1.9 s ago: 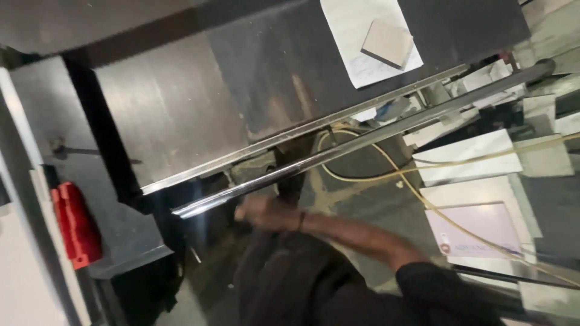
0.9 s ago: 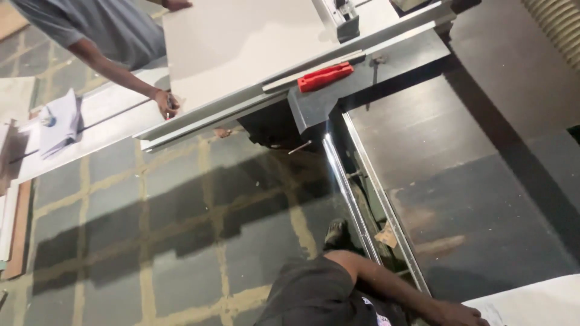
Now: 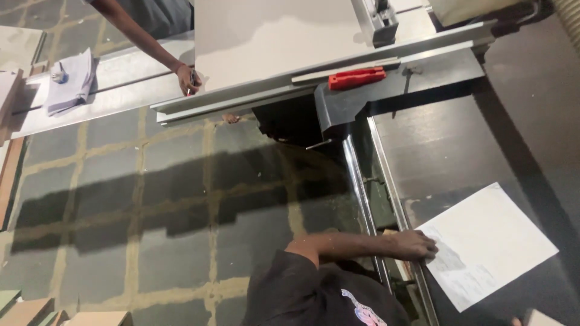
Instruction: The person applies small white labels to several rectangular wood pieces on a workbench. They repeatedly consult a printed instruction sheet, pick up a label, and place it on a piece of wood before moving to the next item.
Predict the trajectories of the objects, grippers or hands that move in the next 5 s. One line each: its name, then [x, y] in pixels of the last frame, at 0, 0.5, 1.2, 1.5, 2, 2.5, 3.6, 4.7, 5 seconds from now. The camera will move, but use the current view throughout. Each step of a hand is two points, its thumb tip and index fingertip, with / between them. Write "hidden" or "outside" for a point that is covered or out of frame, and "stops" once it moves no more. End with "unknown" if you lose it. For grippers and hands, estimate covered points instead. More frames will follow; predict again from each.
small square wood block: [546, 320] outside stops
stapled stack of label sheets and printed papers: [487, 245] [475, 250] [463, 251] [462, 253] [461, 258] [464, 264] [460, 263] [460, 255] [461, 264]
left hand: [435, 263]/[436, 257] [402, 264]/[412, 257] [389, 267]/[404, 254] [389, 268]/[405, 255] [392, 272]/[407, 257] [389, 267]/[410, 259] [401, 259]/[413, 255] [397, 193]/[393, 191] [382, 184]/[379, 183]
right hand: [495, 276]/[540, 290] outside [473, 313]/[482, 305] [496, 307]/[503, 291] [477, 305]/[478, 289] [444, 276]/[442, 258] [397, 283]/[415, 268] [458, 317]/outside outside

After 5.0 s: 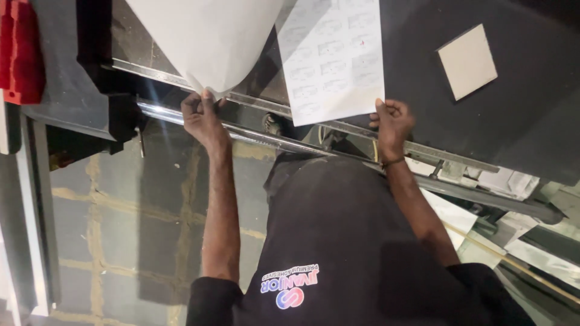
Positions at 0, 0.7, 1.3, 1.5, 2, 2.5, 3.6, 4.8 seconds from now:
stapled stack of label sheets and printed papers: [330, 54] [334, 61] [336, 63] [337, 63] [336, 64] [338, 63] [342, 74] [332, 74]
right hand: [379, 101]/[384, 102] [383, 115]/[388, 115] [384, 116]/[388, 116] [385, 115]/[388, 117] [385, 115]/[388, 117] [386, 114]/[390, 115] [390, 113]/[393, 115] [380, 113]/[383, 115]

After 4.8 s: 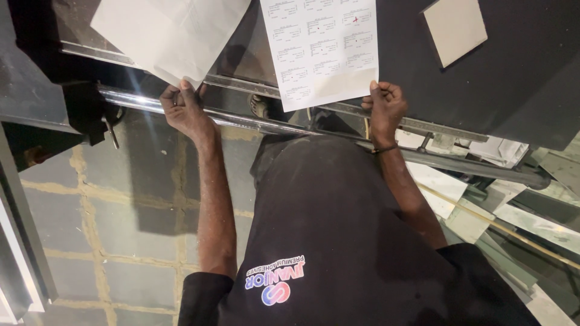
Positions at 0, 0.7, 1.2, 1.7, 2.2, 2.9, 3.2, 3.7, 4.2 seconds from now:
stapled stack of label sheets and printed papers: [321, 42] [316, 41] [317, 41] [315, 39] [316, 37] [308, 34] stops
left hand: [183, 83]/[180, 82] [201, 88]/[197, 87] [223, 89]/[219, 86] [212, 88]/[209, 86] [216, 91]/[211, 87] [262, 80]/[262, 80] [173, 58]/[176, 52] [154, 60]/[154, 51] [152, 60]/[152, 51]
right hand: [374, 83]/[377, 85] [368, 83]/[370, 86] [365, 84]/[367, 86] [365, 82]/[367, 85] [364, 83]/[368, 85] [323, 93]/[326, 77] [329, 110]/[331, 85] stops

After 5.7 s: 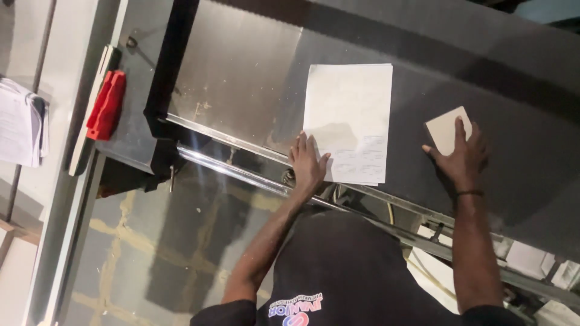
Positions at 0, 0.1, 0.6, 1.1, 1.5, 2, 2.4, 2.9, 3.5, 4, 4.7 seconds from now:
small square wood block: [449, 129] [451, 128] [452, 130] [447, 137] [469, 143] stops
stapled stack of label sheets and printed papers: [348, 124] [350, 121] [373, 118] [374, 115] [376, 117] [379, 117] [382, 116] [381, 112] [387, 109] stops
small white label: hidden hidden [407, 134] [407, 134] [407, 134] [407, 134] [407, 134] [408, 126] [407, 131] [407, 132] [429, 162]
left hand: [330, 155]/[311, 132] [330, 151]/[312, 130] [329, 145]/[319, 124] [327, 147]/[319, 130] [340, 171]/[338, 152] [338, 170]/[344, 163] [349, 167]/[351, 164] [352, 176]/[351, 169] [366, 165]/[358, 116] [365, 162]/[356, 115] [363, 150]/[350, 107]
right hand: [423, 149]/[459, 116] [424, 148]/[461, 118] [417, 141]/[459, 121] [410, 142]/[454, 127] [415, 142]/[420, 133] [441, 157]/[439, 152] [448, 152]/[447, 146] [420, 134]/[424, 121] [420, 134]/[425, 129] [419, 134]/[423, 130] [446, 175]/[447, 171]

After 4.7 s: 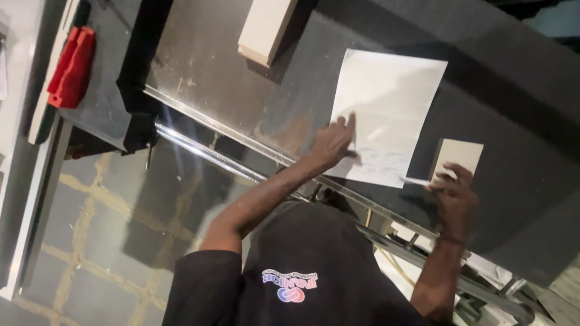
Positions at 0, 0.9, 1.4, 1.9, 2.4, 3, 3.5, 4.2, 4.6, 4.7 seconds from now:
stapled stack of label sheets and printed papers: [384, 118] [391, 119] [391, 119] [391, 119] [391, 119] [391, 119] [386, 141] stops
long narrow wood strip: [268, 23] [284, 8] [334, 99] [325, 101] [316, 106] [307, 119] [301, 130] [313, 127] [322, 113] [322, 113]
small white label: [415, 181] [390, 191] [255, 151] [312, 75] [306, 126] [304, 128] [299, 128] [296, 128] [299, 125] [299, 125]
left hand: [353, 150]/[347, 105] [313, 18]/outside [304, 164]/[280, 139] [314, 165]/[279, 133] [315, 153]/[310, 131] [304, 157]/[289, 134] [293, 158]/[270, 138] [301, 159]/[291, 146] [303, 154]/[298, 147] [304, 153]/[299, 147]
right hand: [428, 187]/[430, 183] [413, 190]/[412, 189] [276, 140]/[278, 135] [332, 73]/[332, 71] [321, 114]/[324, 106] [308, 141]/[312, 110] [352, 185]/[362, 172] [360, 183]/[364, 177] stops

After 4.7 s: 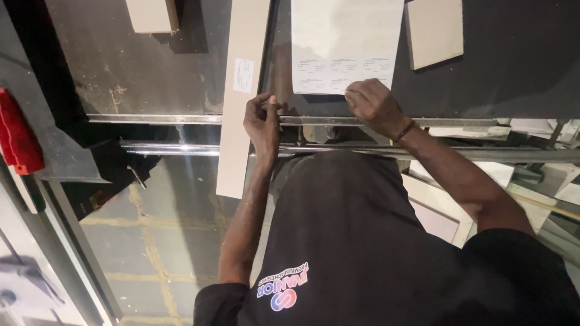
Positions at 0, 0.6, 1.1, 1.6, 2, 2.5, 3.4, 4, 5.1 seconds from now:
stapled stack of label sheets and printed papers: [346, 38] [349, 35] [348, 33] [352, 19] outside outside [347, 8] stops
long narrow wood strip: [150, 14] [150, 14] [150, 14] [150, 14] [150, 14] [150, 14] [150, 14] outside [260, 29]
small white label: [313, 66] [313, 66] [313, 66] [318, 61] [315, 59] [320, 60] [430, 79] [406, 81] [222, 82]
left hand: [274, 99]/[268, 94] [283, 78]/[277, 76] [292, 74]/[288, 78] [316, 79]/[310, 64] [319, 65]/[310, 50] [312, 40]/[316, 62] outside outside [266, 120]/[230, 109]
right hand: [349, 98]/[349, 94] [358, 93]/[355, 90] [357, 95]/[355, 90] [321, 70]/[318, 53] [317, 62]/[318, 54] [321, 63]/[322, 59] [446, 74]/[447, 71] [417, 75]/[417, 70] [230, 75]/[230, 66]

